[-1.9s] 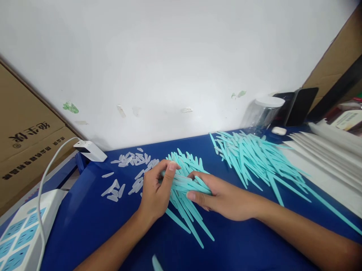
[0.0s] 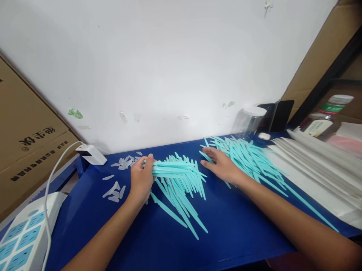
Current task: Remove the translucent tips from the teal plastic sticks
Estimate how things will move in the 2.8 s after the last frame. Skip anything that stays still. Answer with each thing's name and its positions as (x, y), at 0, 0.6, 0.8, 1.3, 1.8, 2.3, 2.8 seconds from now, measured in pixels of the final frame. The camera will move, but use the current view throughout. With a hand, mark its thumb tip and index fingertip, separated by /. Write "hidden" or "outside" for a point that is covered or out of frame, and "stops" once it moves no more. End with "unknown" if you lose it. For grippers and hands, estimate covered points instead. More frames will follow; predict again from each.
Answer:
bundle of teal plastic sticks: (173, 170) (178, 181) (179, 183) (180, 184) (182, 186) (188, 193) (257, 155)
left hand: (154, 154)/(155, 165) (163, 162)/(168, 173) (164, 165)/(172, 175) (166, 169)/(177, 178) (167, 174)/(179, 168) (172, 175)/(188, 175) outside
right hand: (201, 160)/(200, 151) (186, 177)/(183, 183) (186, 177)/(190, 190) (188, 180)/(199, 193) (190, 180)/(205, 193) (186, 214)/(193, 195) (253, 154)/(264, 157)

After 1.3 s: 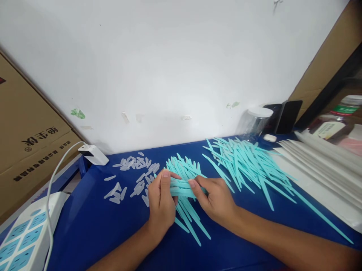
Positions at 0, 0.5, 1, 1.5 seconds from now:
bundle of teal plastic sticks: (182, 187) (183, 190) (190, 198) (262, 158)
left hand: (168, 171)/(179, 181) (169, 177)/(181, 171) (174, 179)/(190, 179) outside
right hand: (190, 183)/(202, 197) (192, 184)/(208, 198) (188, 220)/(195, 200) (258, 157)/(269, 160)

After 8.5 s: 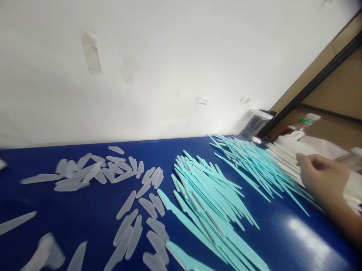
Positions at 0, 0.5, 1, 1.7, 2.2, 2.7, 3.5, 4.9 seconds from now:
small bunch of teal plastic sticks: hidden hidden hidden hidden hidden (222, 178) (226, 153) (273, 120)
right hand: (299, 159)/(301, 166) outside unknown

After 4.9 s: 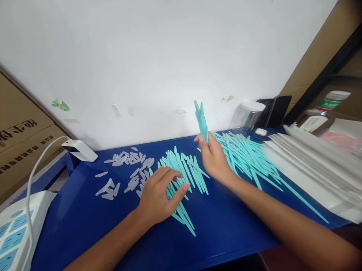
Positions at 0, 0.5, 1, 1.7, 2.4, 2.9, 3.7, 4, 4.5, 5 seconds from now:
small bunch of teal plastic sticks: (203, 128) (205, 135) (216, 142) (219, 132) (243, 154) (222, 176) (193, 194) (176, 177) (175, 175) (174, 175)
left hand: (187, 186)/(185, 182) (192, 195)/(193, 194) (190, 192)/(192, 193) (188, 192)/(190, 194) (188, 193)/(191, 194) (200, 209)/(200, 180) (205, 219)/(210, 203) (185, 184)/(178, 201) (183, 182)/(177, 195) (181, 180)/(175, 193)
right hand: (200, 137)/(195, 142) (202, 138)/(210, 139) (211, 147)/(218, 144) (213, 138)/(223, 135) (240, 158)/(241, 164) (201, 176)/(214, 197) (187, 181)/(184, 184) (216, 187)/(227, 166) (257, 169)/(271, 174) (266, 170)/(274, 174)

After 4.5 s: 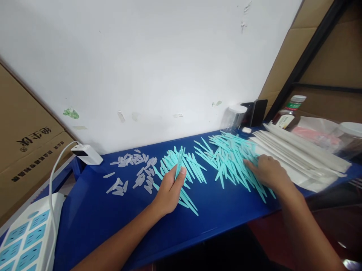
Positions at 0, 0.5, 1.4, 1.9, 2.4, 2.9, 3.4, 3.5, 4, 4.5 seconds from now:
bundle of teal plastic sticks: (256, 163) (259, 160) (281, 163) (267, 158) (243, 177) (256, 182) (256, 160) (268, 147) (267, 154) (267, 156)
right hand: (245, 160)/(257, 164) (253, 160)/(259, 164) (264, 153)/(270, 163) (246, 148)/(252, 168) (227, 164)/(234, 182) (232, 165)/(236, 173) (239, 157)/(244, 164) (250, 147)/(259, 154) (255, 145)/(269, 148) (234, 158)/(255, 167)

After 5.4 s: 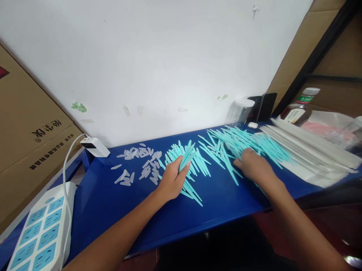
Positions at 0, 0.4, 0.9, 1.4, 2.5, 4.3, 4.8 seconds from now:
bundle of teal plastic sticks: (242, 156) (246, 155) (254, 158) (255, 143) hidden hidden (277, 146)
right hand: (236, 159)/(245, 158) (240, 155)/(248, 155) (244, 148)/(252, 156) (247, 135)/(247, 145) unknown

